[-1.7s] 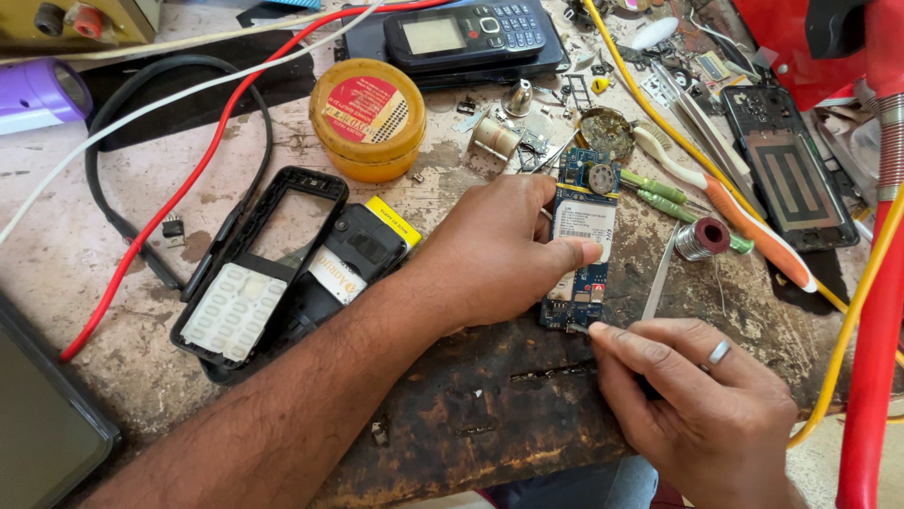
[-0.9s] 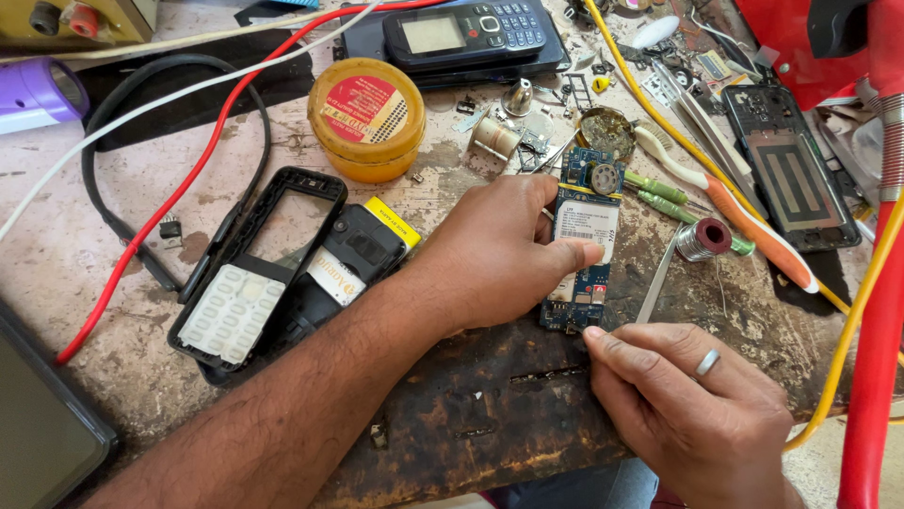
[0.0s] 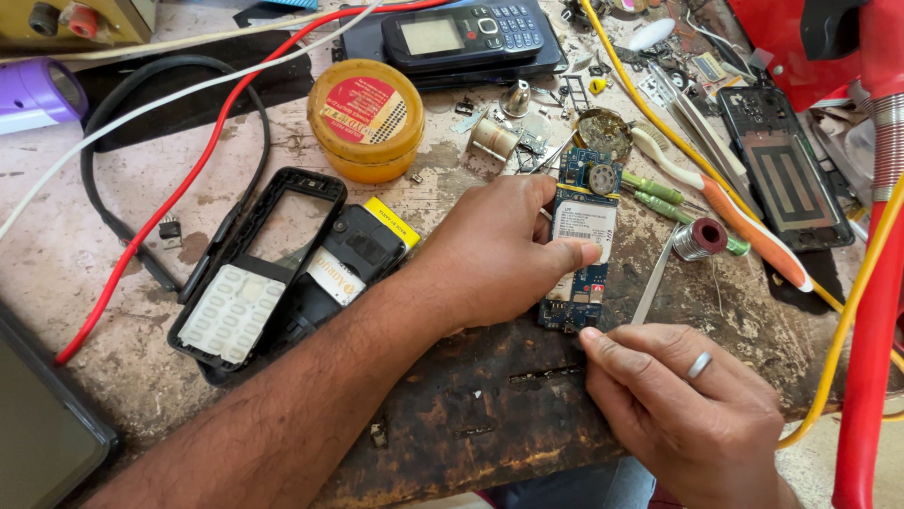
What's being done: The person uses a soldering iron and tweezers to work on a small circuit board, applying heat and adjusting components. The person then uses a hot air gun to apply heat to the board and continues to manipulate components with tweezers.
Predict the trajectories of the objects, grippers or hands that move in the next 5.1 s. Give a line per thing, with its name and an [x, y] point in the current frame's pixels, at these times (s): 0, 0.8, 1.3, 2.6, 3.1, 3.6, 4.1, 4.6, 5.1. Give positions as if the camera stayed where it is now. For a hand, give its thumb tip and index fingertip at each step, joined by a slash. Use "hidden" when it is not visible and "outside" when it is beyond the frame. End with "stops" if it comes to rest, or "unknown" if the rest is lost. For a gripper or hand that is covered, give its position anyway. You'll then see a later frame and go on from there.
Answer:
blue phone circuit board: [582, 238] [584, 237] [584, 227] [619, 142] [590, 155] [499, 15] [512, 60] [569, 216] [572, 227]
metal tweezers: [551, 156] [551, 156] [551, 156] hidden hidden [528, 198] [783, 49] [849, 334] [734, 391]
left hand: [595, 255]/[553, 241] [600, 255]/[565, 237] [592, 244]/[569, 228] [641, 155]/[642, 108] [604, 186]/[605, 143] [532, 54]/[521, 13] [548, 84]/[538, 47] [593, 241]/[605, 194] [583, 260]/[610, 234]
right hand: [593, 353]/[598, 335] [590, 363]/[592, 333] [668, 292]/[678, 271] [664, 272]/[668, 218] [770, 231]/[782, 210] [571, 217]/[510, 175] [737, 71]/[789, 30] [776, 316]/[791, 270] [657, 347]/[688, 336]

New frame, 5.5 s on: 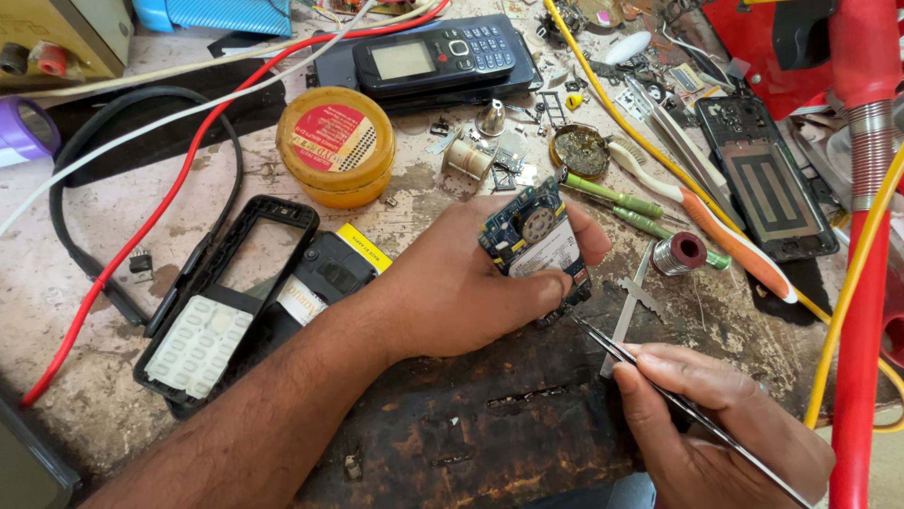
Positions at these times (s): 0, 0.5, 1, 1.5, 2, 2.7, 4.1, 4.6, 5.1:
metal tweezers: [695, 413] [692, 412] [693, 413] [661, 426] [654, 426] [658, 424] [666, 414] stops
right hand: [622, 365]/[651, 356] [617, 361]/[648, 356] [619, 363]/[650, 358] [601, 381]/[643, 372] [598, 384]/[634, 376] [600, 384]/[635, 376] [610, 380]/[643, 371] stops

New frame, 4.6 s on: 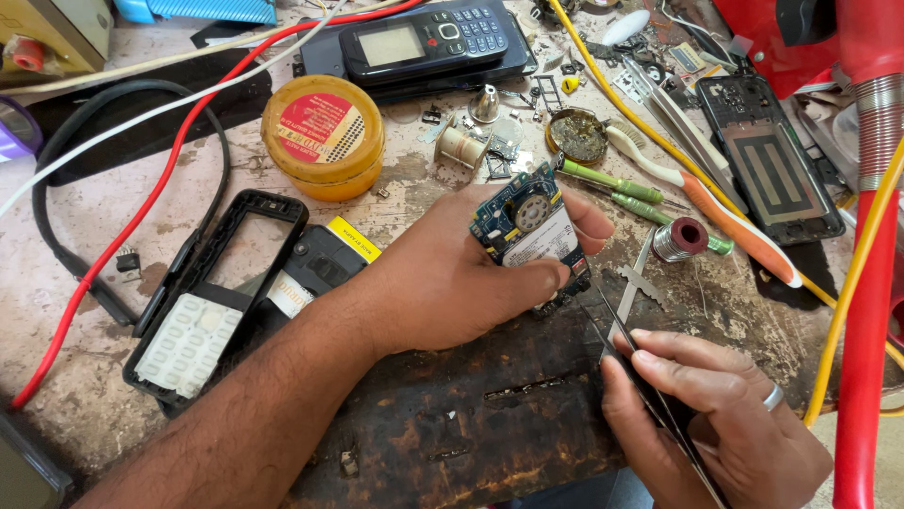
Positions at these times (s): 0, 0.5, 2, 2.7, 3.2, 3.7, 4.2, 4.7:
blue phone circuit board: [537, 236] [533, 235] [529, 215] [527, 209] [525, 209] [531, 221] [538, 228] [534, 229]
metal tweezers: [657, 399] [657, 405] [613, 288] stops
yellow soldering iron: hidden hidden outside [735, 90] [796, 260] [765, 289] [759, 300] [756, 298]
left hand: [554, 282]/[596, 236] [552, 279]/[596, 231] [554, 277]/[561, 197] [553, 258]/[551, 174] [555, 251]/[554, 171] [557, 256]/[561, 173] [558, 258]/[569, 165] [556, 257]/[574, 168]
right hand: [604, 373]/[641, 364] [600, 371]/[638, 361] outside [808, 57]/[811, 62] [824, 300]/[845, 297] [827, 298]/[829, 304] [821, 306]/[815, 329] [811, 311]/[808, 330]

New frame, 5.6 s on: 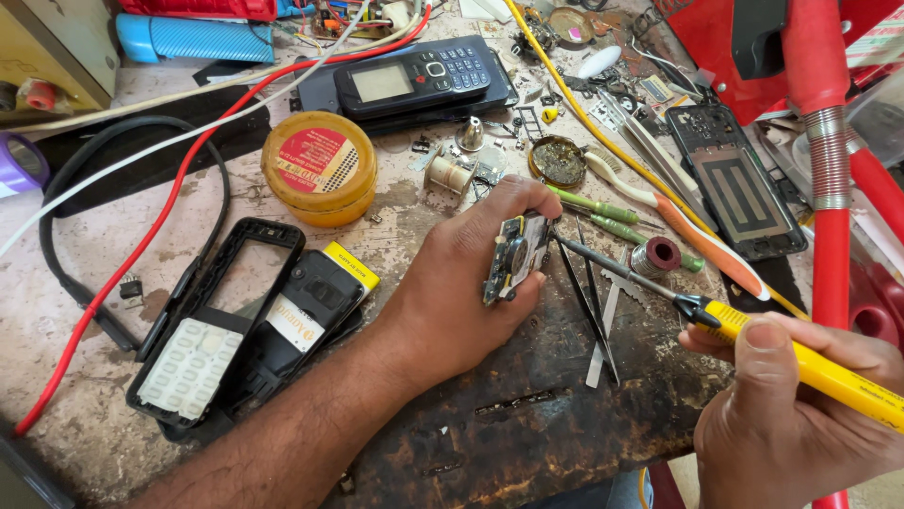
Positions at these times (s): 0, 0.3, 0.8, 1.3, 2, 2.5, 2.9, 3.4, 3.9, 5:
blue phone circuit board: [517, 256] [519, 257] [519, 256] [518, 258] [520, 257] [520, 262] [522, 262] [523, 262] [523, 262] [509, 220]
yellow soldering iron: [720, 317] [724, 319] [718, 318] [723, 319] [734, 321] [724, 322] [724, 323] [740, 325] [725, 325] [780, 328]
left hand: [537, 279]/[549, 202] [538, 279]/[551, 201] [538, 279]/[552, 203] [538, 280]/[553, 207] [539, 280]/[549, 206] [537, 280]/[556, 209] [540, 280]/[558, 208] [538, 279]/[555, 201] [541, 281]/[557, 206] [540, 260]/[545, 203]
right hand: [767, 330]/[772, 348] [772, 330]/[775, 348] [764, 331]/[765, 348] [765, 322]/[767, 349] [788, 327]/[777, 345] [769, 332]/[768, 348] [770, 328]/[779, 348] [793, 335]/[783, 354] [769, 331]/[774, 352] [851, 358]/[823, 358]

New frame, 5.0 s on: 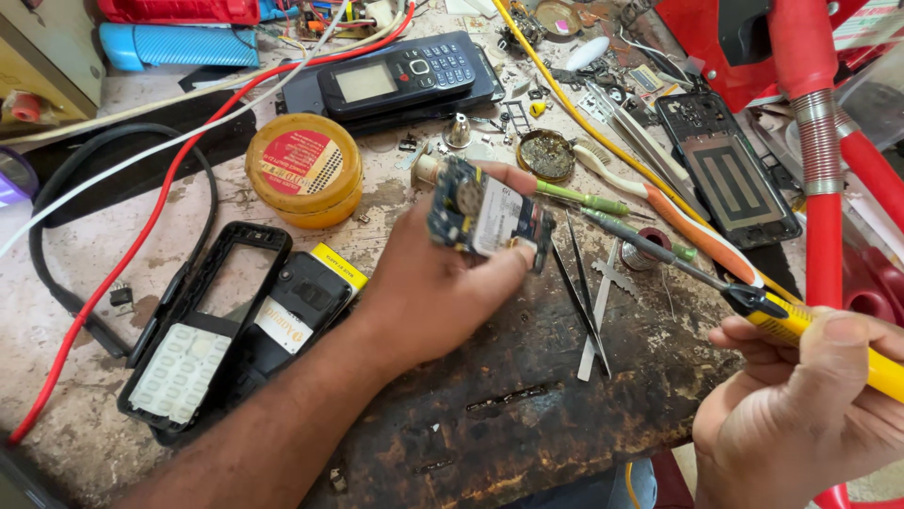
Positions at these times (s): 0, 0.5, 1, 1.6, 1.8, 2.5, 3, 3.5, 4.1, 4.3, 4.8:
blue phone circuit board: [490, 213] [461, 210] [455, 214] [456, 207] [466, 204] [466, 188] [470, 181] [483, 179] [490, 178] [487, 178] [481, 177]
yellow soldering iron: [768, 311] [797, 331] [717, 365] [739, 222] [666, 152] [688, 376] [652, 400] [639, 401] [636, 398] [629, 394] [729, 383]
left hand: [523, 253]/[526, 195] [477, 217]/[503, 173] [487, 222]/[479, 215] [493, 229]/[480, 203] [517, 217]/[487, 188] [501, 203]/[500, 180] [503, 207]/[487, 167] [520, 213]/[494, 152] [526, 217]/[502, 155] [525, 216]/[501, 157] [514, 206]/[493, 151]
right hand: [839, 339]/[812, 341] [876, 359]/[811, 361] [834, 373]/[796, 368] [765, 238]/[791, 232] [680, 155]/[722, 133] [700, 401]/[754, 395] [653, 422]/[703, 418] [627, 420]/[678, 423] [636, 444]/[663, 421] [633, 454]/[659, 424] [746, 411]/[782, 407]

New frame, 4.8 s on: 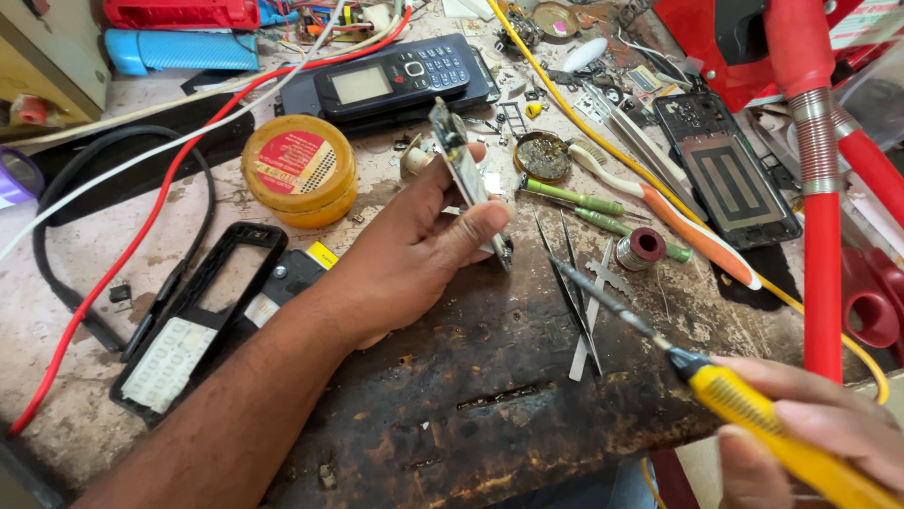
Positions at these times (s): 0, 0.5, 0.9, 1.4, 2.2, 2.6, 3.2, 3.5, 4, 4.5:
yellow soldering iron: [713, 385] [708, 299] [692, 285] [689, 278] [701, 290] [691, 293] [690, 300] [686, 300] [880, 366] [900, 401]
left hand: [499, 209]/[482, 155] [492, 205]/[483, 150] [492, 206]/[482, 157] [498, 216]/[492, 169] stops
right hand: [730, 413]/[766, 409] [768, 295]/[763, 303] [749, 274]/[735, 286] [759, 258]/[736, 285] [769, 283]/[750, 291] [766, 286]/[751, 297] [767, 298]/[755, 302] [761, 293]/[752, 305] outside/[852, 386] outside/[879, 432]

